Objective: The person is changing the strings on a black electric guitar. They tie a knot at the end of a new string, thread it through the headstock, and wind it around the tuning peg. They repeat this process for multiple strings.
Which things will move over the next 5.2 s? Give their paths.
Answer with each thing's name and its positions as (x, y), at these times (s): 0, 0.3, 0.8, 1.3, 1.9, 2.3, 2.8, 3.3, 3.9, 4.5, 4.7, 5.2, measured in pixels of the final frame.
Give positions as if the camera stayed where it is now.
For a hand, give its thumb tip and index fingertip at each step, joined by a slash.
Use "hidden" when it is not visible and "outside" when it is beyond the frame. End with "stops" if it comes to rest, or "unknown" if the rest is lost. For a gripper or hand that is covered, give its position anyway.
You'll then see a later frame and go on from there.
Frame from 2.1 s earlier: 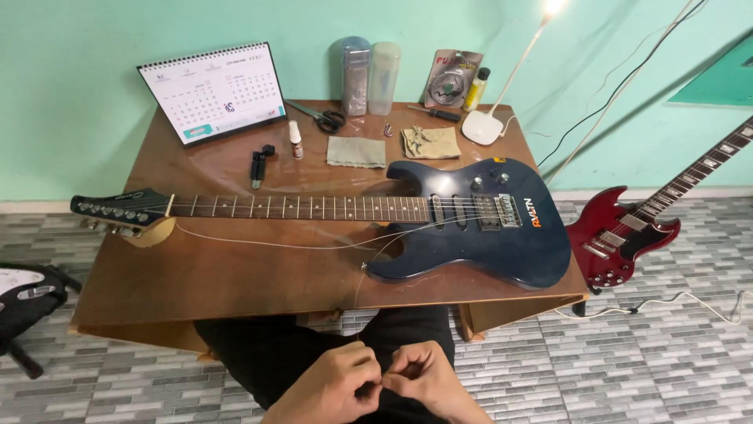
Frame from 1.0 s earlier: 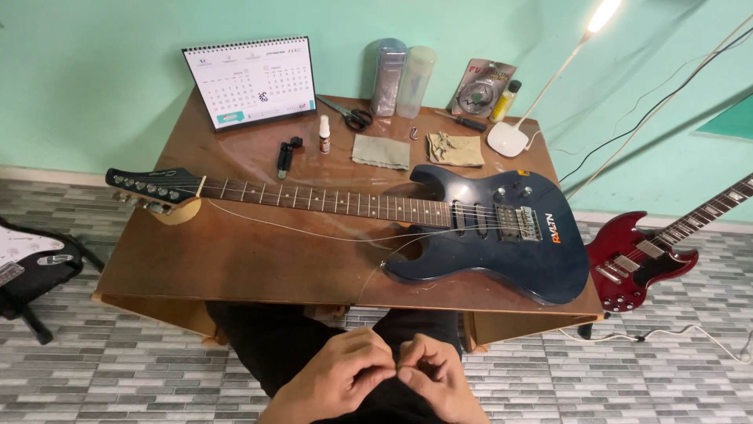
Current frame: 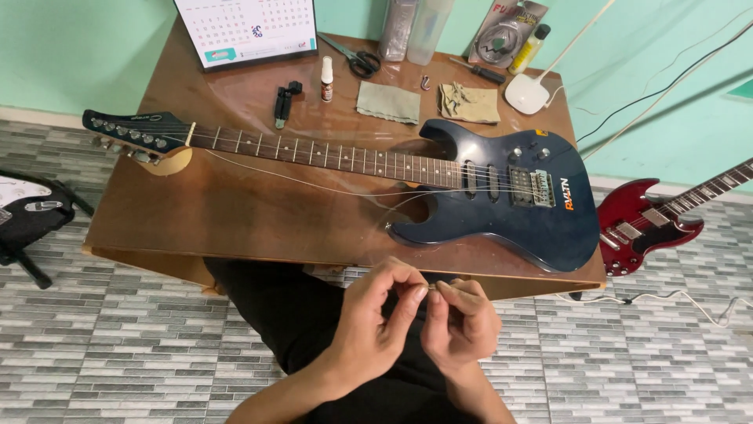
thin metal guitar string: (378, 231) (389, 239) (355, 224) (362, 235) (371, 246) (383, 240) (388, 238) (382, 233) (385, 237) (378, 242) stops
left hand: (420, 290)/(419, 291) (424, 290)/(424, 290) (430, 293)/(424, 295) (429, 292)/(428, 295) (421, 302)/(417, 305) (413, 288)/(397, 292) (417, 297)/(410, 294) (413, 287)/(403, 293) (421, 300)/(414, 291) (410, 299)/(407, 300) (422, 302)/(414, 298) (417, 299)/(414, 299)
right hand: (437, 293)/(444, 289) (434, 297)/(443, 294) (436, 296)/(437, 298) (442, 297)/(441, 299) (431, 305)/(429, 307) (424, 291)/(421, 295) (421, 301)/(422, 299) (423, 299)/(422, 302) (429, 298)/(428, 300) (424, 313)/(422, 309) (443, 309)/(435, 305) (433, 303)/(426, 304)

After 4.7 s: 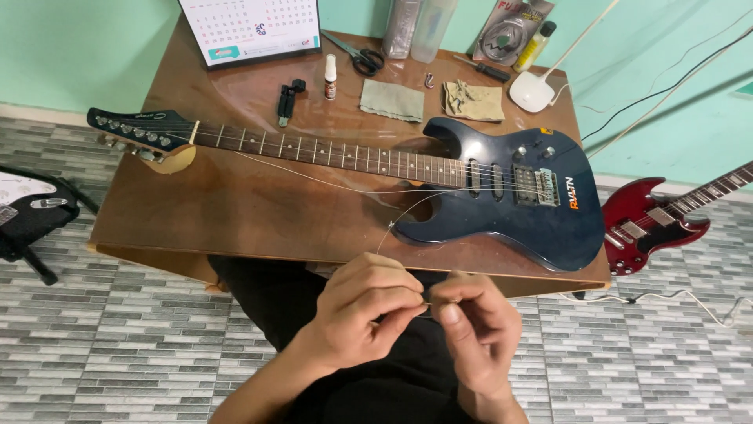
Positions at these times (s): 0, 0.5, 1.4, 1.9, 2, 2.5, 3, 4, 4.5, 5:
left hand: (424, 302)/(417, 298) (420, 299)/(417, 299) (424, 315)/(408, 316) (438, 335)/(414, 333) (433, 329)/(408, 333) (434, 316)/(433, 309) (418, 305)/(414, 308) (425, 325)/(408, 320) (416, 304)/(409, 304) (418, 310)/(410, 311)
right hand: (446, 309)/(437, 305) (436, 303)/(429, 303) (433, 315)/(432, 313) (437, 336)/(436, 330) (436, 335)/(439, 329) (445, 320)/(448, 315) (436, 317)/(436, 314) (430, 327)/(432, 322) (429, 315)/(436, 307) (431, 320)/(435, 317)

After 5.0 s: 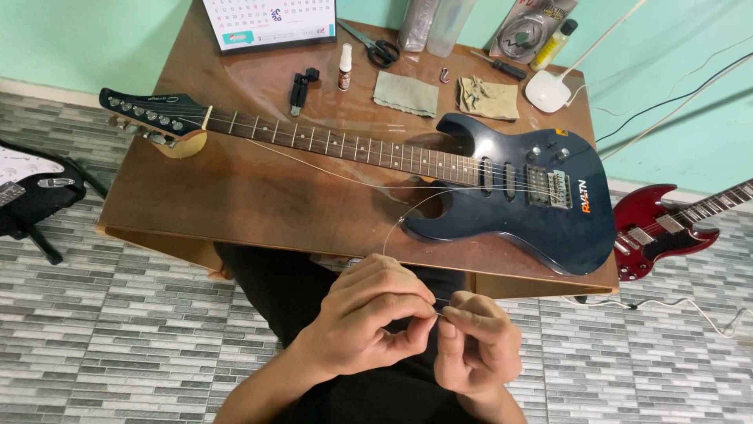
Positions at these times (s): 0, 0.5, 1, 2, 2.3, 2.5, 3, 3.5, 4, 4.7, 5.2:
left hand: (436, 309)/(427, 309) (434, 308)/(433, 302) (431, 306)/(426, 307) (426, 295)/(416, 303) (427, 304)/(421, 304) (421, 303)/(418, 306) (425, 303)/(420, 295) (421, 295)/(420, 295) (419, 292)/(415, 289) (419, 294)/(418, 286) (409, 288)/(410, 288)
right hand: (445, 319)/(449, 317) (452, 313)/(447, 316) (448, 307)/(445, 318) (441, 298)/(442, 315) (442, 311)/(440, 320) (440, 314)/(439, 323) (448, 313)/(441, 319) (446, 301)/(444, 314) (442, 290)/(445, 308) (442, 298)/(422, 299) (440, 301)/(441, 299)

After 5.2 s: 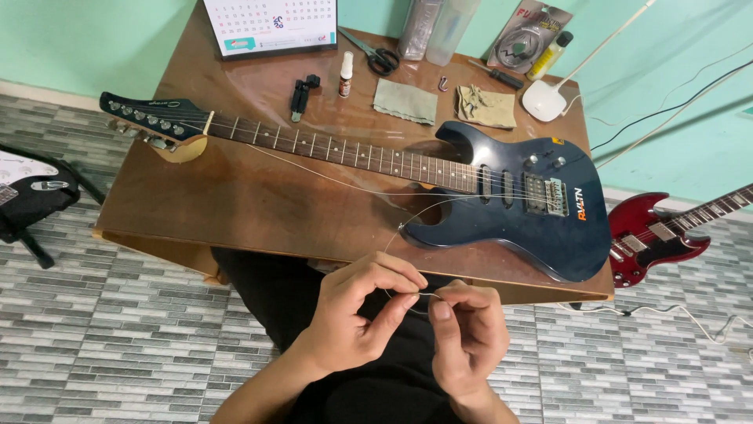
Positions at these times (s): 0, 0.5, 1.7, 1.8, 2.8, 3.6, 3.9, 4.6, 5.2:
left hand: (413, 293)/(414, 293) (402, 294)/(394, 296) (420, 309)/(419, 288) (419, 297)/(422, 290) (419, 292)/(410, 290) (418, 287)/(406, 290) (420, 292)/(404, 293) (413, 293)/(401, 296) (395, 292)/(382, 295)
right hand: (442, 306)/(444, 304) (438, 309)/(435, 304) (438, 302)/(438, 303) (433, 302)/(438, 309) (437, 299)/(432, 304) (437, 291)/(439, 289) (439, 300)/(436, 305) (432, 295)/(436, 297) (417, 300)/(420, 286)

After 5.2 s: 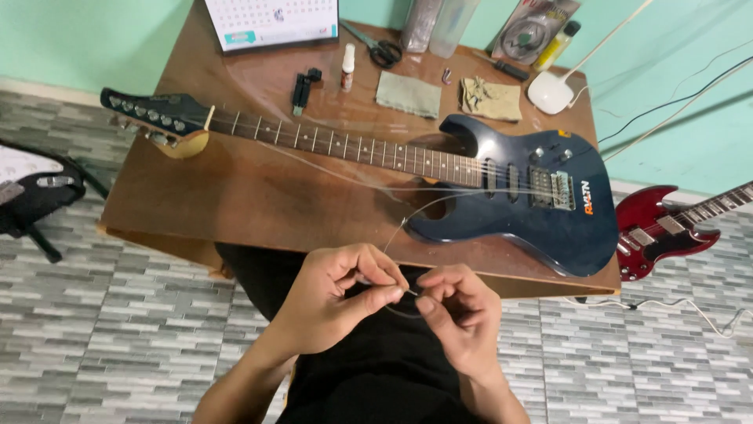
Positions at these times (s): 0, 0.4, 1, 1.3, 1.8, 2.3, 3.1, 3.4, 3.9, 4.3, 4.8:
thin metal guitar string: (389, 240) (389, 242) (386, 241) (387, 240) (387, 241) (388, 244) (388, 242) (390, 241) (372, 251) (371, 258) (319, 209)
left hand: (398, 292)/(385, 295) (404, 298)/(392, 299) (413, 316)/(401, 311) (419, 311)/(411, 307) (419, 316)/(412, 301) (416, 299)/(409, 297) (413, 300)/(410, 292) (411, 296)/(407, 291) (374, 287)/(370, 289) (83, 262)/(90, 254) (394, 228)/(388, 180)
right hand: (421, 299)/(424, 285) (417, 299)/(418, 295) (427, 321)/(433, 322) (435, 307)/(441, 303) (443, 307)/(446, 309) (432, 303)/(440, 296) (432, 301)/(432, 298) (424, 300)/(422, 299) (399, 293)/(397, 291) (346, 272)/(341, 267) (322, 229)/(320, 222)

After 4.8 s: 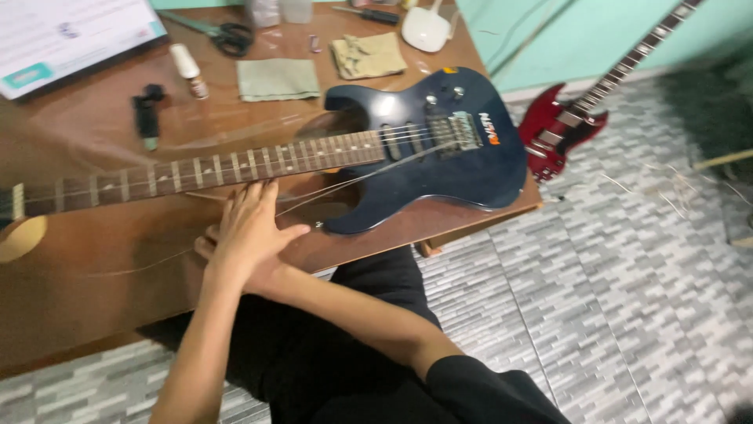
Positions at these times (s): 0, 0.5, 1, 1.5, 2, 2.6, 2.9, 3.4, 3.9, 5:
thin metal guitar string: (206, 245) (258, 205) (273, 224) (248, 219) (253, 209) (265, 202) (259, 205) (251, 204) (253, 209) (224, 204)
left hand: (300, 231)/(274, 183) (257, 212)/(252, 210) (138, 244)/(143, 238) outside outside (57, 208)/outside (56, 221)/outside outside outside outside
right hand: (219, 265)/(214, 259) (331, 238)/(320, 234) (331, 159)/(321, 152) (238, 165)/(234, 160) (133, 223)/(138, 169) (149, 204)/(144, 162) (139, 211)/(132, 166) (320, 152)/(317, 138) (422, 142)/(419, 138) (78, 180)/(74, 173)

